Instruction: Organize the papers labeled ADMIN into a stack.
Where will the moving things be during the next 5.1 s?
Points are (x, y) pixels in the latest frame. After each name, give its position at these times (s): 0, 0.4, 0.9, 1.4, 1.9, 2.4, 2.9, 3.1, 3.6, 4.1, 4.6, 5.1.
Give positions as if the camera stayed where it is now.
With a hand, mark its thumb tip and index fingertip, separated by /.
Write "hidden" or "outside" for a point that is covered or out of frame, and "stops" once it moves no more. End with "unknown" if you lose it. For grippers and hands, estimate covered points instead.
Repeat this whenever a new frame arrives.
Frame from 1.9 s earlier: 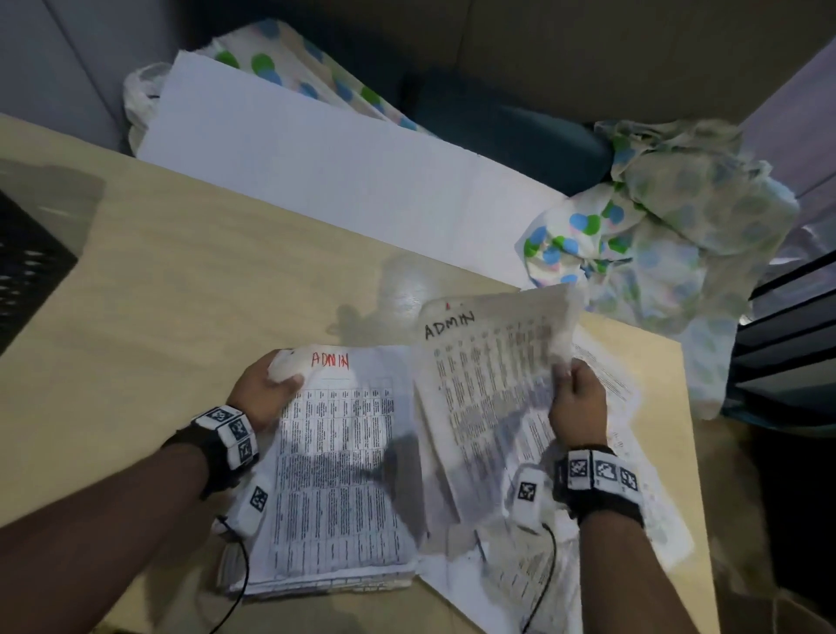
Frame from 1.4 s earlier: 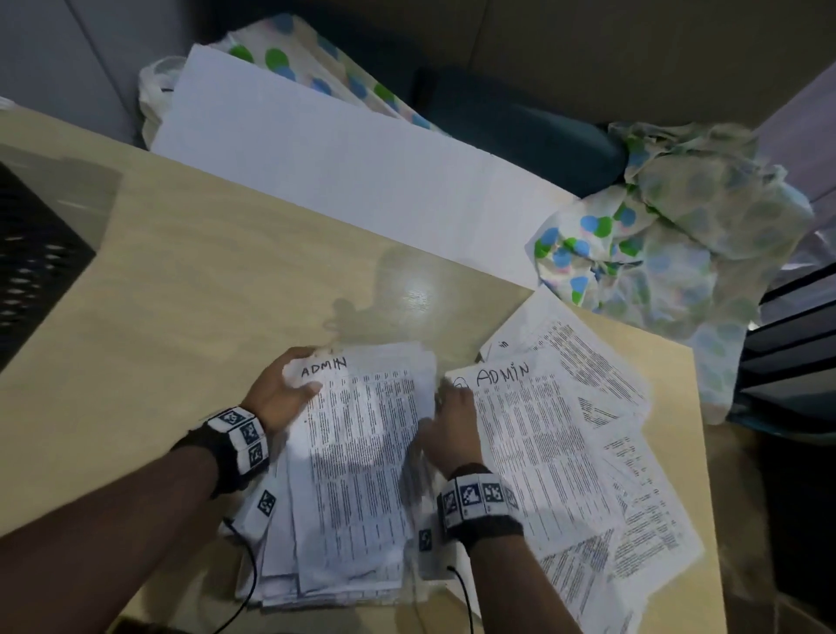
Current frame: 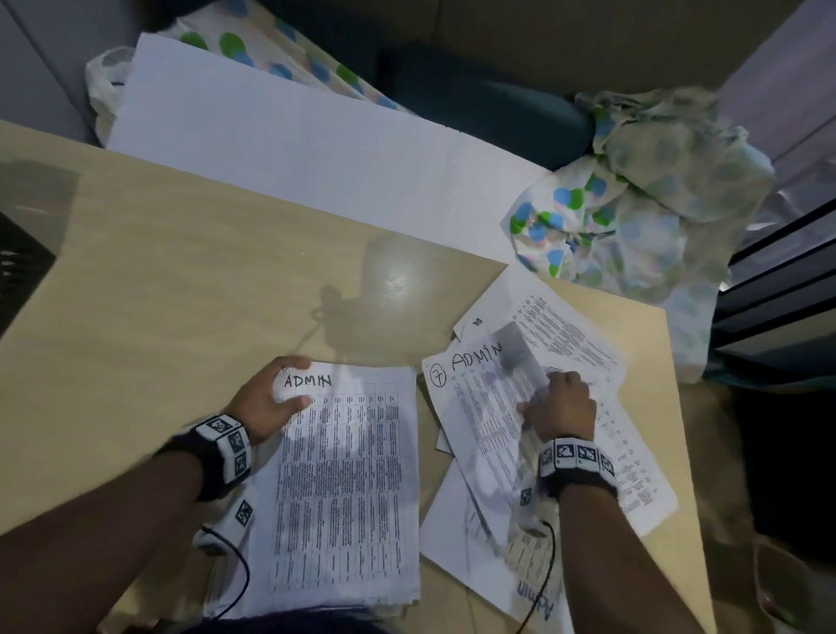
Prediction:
thick stack of ADMIN papers: (333, 490) (335, 489) (337, 491) (335, 489) (329, 487) (337, 469) (335, 466) (334, 464) (310, 502) (347, 497) (350, 487) (347, 490)
sheets with black ADMIN heading: (340, 486) (342, 484) (343, 487) (340, 487) (338, 479) (343, 461) (340, 461) (340, 457) hidden hidden hidden hidden
sheet marked circled 7 ADMIN: (494, 425) (609, 425) (532, 510) (534, 439) (585, 462) (508, 432) (489, 387) (473, 322) (348, 445) (339, 490) (355, 486) (351, 499)
sheet with blue Admin heading: (483, 543) (483, 543) (477, 556) (473, 525) (493, 421) hidden hidden hidden hidden hidden hidden hidden
sheets with small black ADMIN heading: hidden hidden hidden (481, 484) (481, 484) (481, 484) (481, 484) (481, 484) (481, 484) (481, 484) (504, 547) (521, 565)
left hand: (307, 401)/(310, 367) (312, 413)/(310, 367) (313, 411)/(310, 367) (310, 409)/(309, 364) (307, 398)/(309, 355) (308, 382)/(309, 343) (310, 383)/(310, 341) (301, 375)/(298, 340) (296, 345)/(295, 339) (333, 393)/(327, 375) (310, 390)/(322, 367) (300, 387)/(323, 369)
right hand: (520, 405)/(544, 385) (648, 428)/(658, 433) (566, 472)/(577, 472) (578, 403)/(592, 383) (634, 464)/(645, 480) (501, 371)/(496, 358) (504, 339)/(496, 319) (531, 289)/(529, 277) (406, 403)/(414, 383) (398, 386)/(412, 371) (495, 496)/(459, 445) (514, 504)/(461, 461)

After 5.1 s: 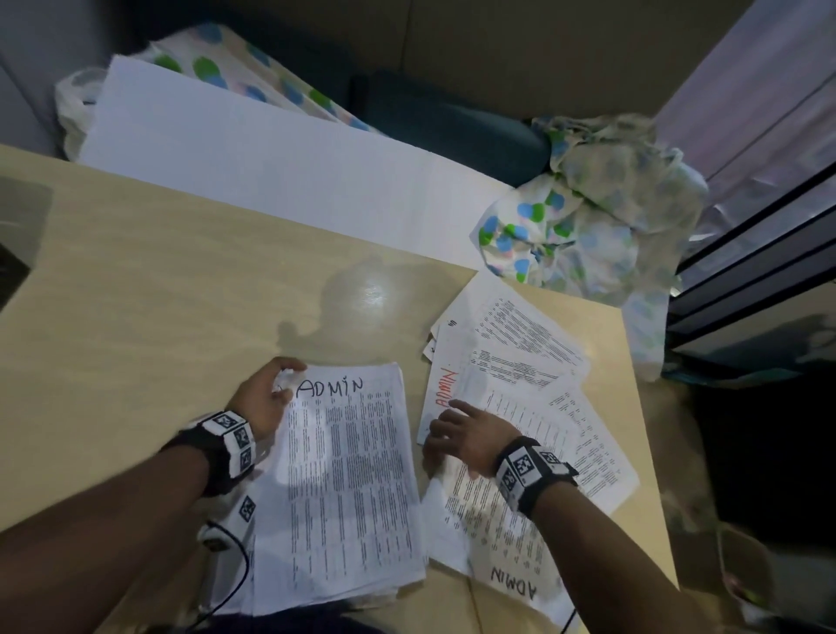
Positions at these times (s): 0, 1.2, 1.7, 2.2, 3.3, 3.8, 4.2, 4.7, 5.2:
thick stack of ADMIN papers: (333, 486) (313, 503) (316, 488) (323, 490) (328, 496) (323, 486) (308, 526) (322, 484) (322, 495)
sheets with small black ADMIN heading: (496, 510) (313, 404) (290, 442) (317, 457) (342, 495) (317, 489) (275, 529) hidden hidden
sheets with red Admin heading: (590, 451) (590, 451) (590, 451) (590, 451) (538, 507) (465, 444) (395, 439) (287, 430) (297, 447)
left hand: (284, 390)/(306, 370) (263, 353)/(271, 340) (294, 387)/(310, 350) (310, 374)/(316, 363) (301, 383)/(307, 370) (288, 377)/(294, 367) (278, 365)/(284, 366) (284, 382)/(305, 350) (313, 385)/(309, 372)
right hand: (492, 491)/(442, 454) (395, 398)/(395, 398) (374, 386)/(385, 364) (416, 382)/(405, 358) (504, 486)/(468, 449) (483, 381)/(482, 373) unknown

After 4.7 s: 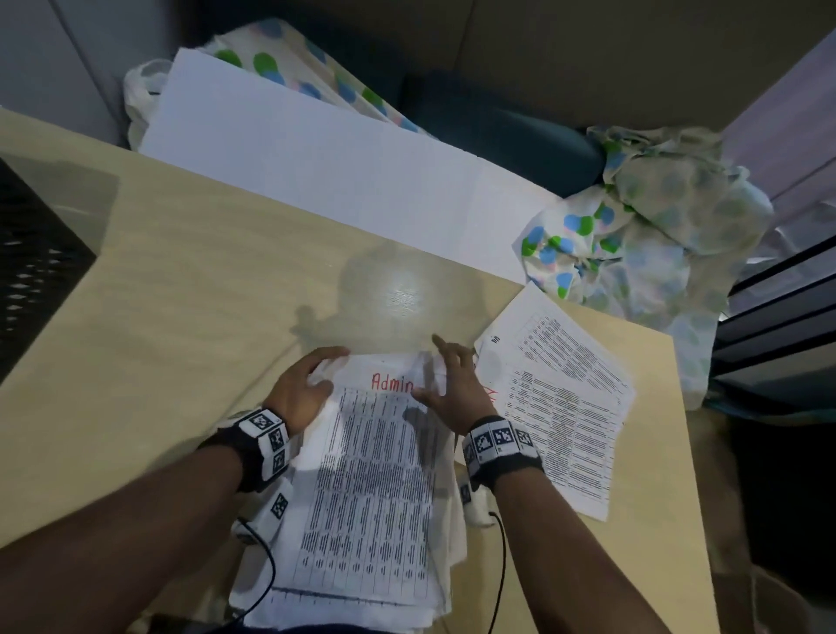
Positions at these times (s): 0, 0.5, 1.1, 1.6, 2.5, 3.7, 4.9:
sheets with red Admin heading: (370, 477) (365, 501) (374, 486) (359, 481) (360, 482) (360, 495) hidden
sheets with red capital ADMIN heading: (555, 399) (555, 399) (549, 399) (526, 436) (518, 452) (573, 382) (391, 496)
left hand: (327, 389)/(352, 359) (355, 393)/(352, 380) (342, 389)/(355, 372) (326, 383)/(335, 356) (324, 382)/(326, 348) (319, 383)/(310, 362) (359, 397)/(353, 382)
right hand: (413, 392)/(436, 338) (402, 418)/(400, 375) (478, 428)/(497, 393) (491, 435)/(517, 402) (551, 425)/(560, 416) (626, 387)/(621, 391) (426, 399)/(425, 376)

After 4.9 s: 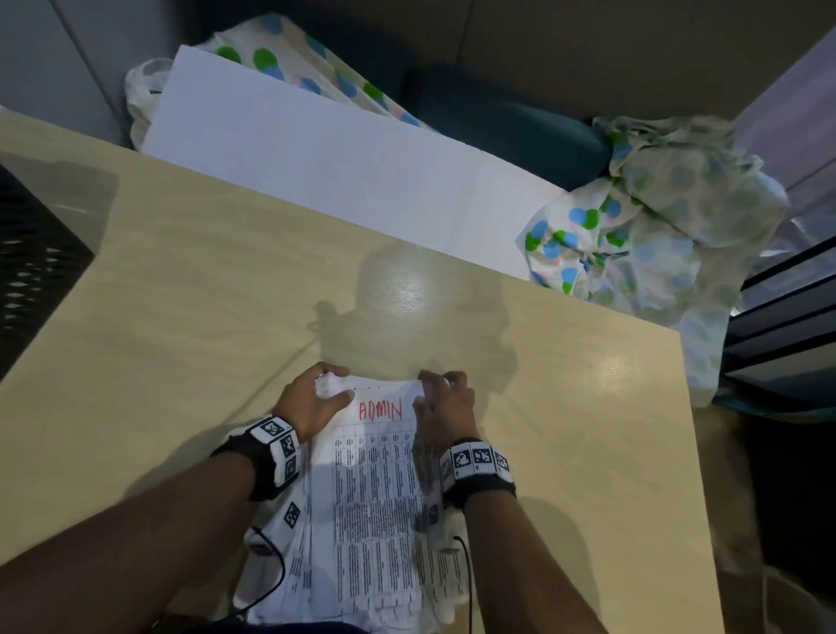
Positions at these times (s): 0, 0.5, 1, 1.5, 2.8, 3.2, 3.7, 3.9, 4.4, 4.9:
thick stack of ADMIN papers: (366, 503) (361, 498) (365, 500) (352, 502) (366, 506) (361, 514) (374, 502) (374, 509) (371, 510) (380, 462)
sheets with red capital ADMIN heading: (372, 497) (365, 488) (365, 492) (352, 499) hidden hidden hidden hidden hidden hidden
left hand: (354, 394)/(349, 379) (345, 403)/(340, 371) (348, 392)/(352, 381) (339, 383)/(341, 379) (329, 430)/(317, 420) (326, 446)/(320, 427) (342, 426)/(334, 409) (362, 432)/(347, 399) (342, 420)/(342, 398) (349, 391)/(342, 385)
right hand: (423, 397)/(423, 373) (435, 395)/(430, 386) (443, 400)/(452, 379) (408, 408)/(416, 376) (424, 461)/(451, 443) (416, 455)/(462, 434) (438, 415)/(450, 424) (440, 417)/(467, 372) (443, 399)/(456, 388) (430, 390)/(444, 382)

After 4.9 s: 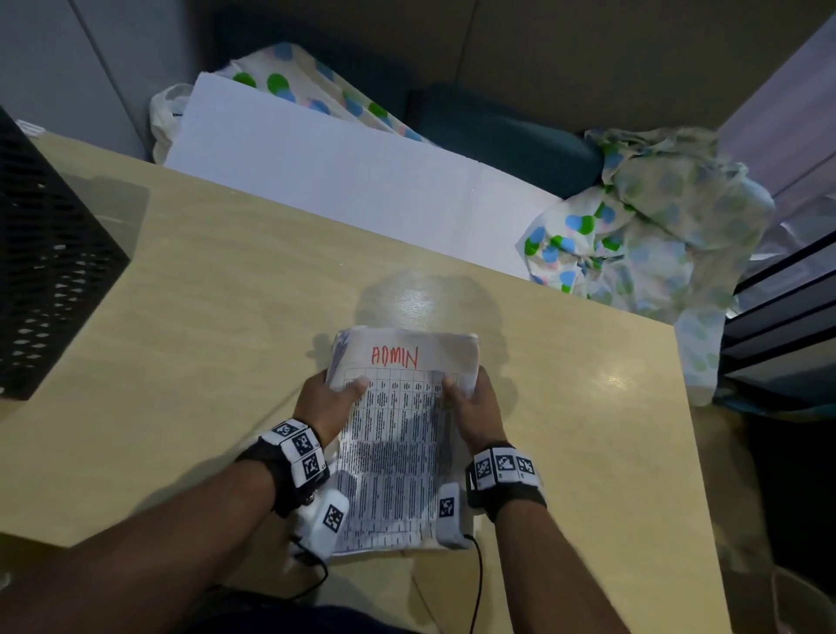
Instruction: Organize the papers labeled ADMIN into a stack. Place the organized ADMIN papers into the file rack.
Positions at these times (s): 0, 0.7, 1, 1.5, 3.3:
thick stack of ADMIN papers: (396, 442) (374, 334) (347, 337) (348, 307) outside
left hand: (366, 376)/(359, 372) (340, 361)/(326, 295) (305, 299)/(318, 282) (307, 296)/(313, 281) outside
right hand: (440, 374)/(452, 369) (403, 346)/(431, 325) (414, 312)/(440, 267) (393, 318)/(389, 269) outside

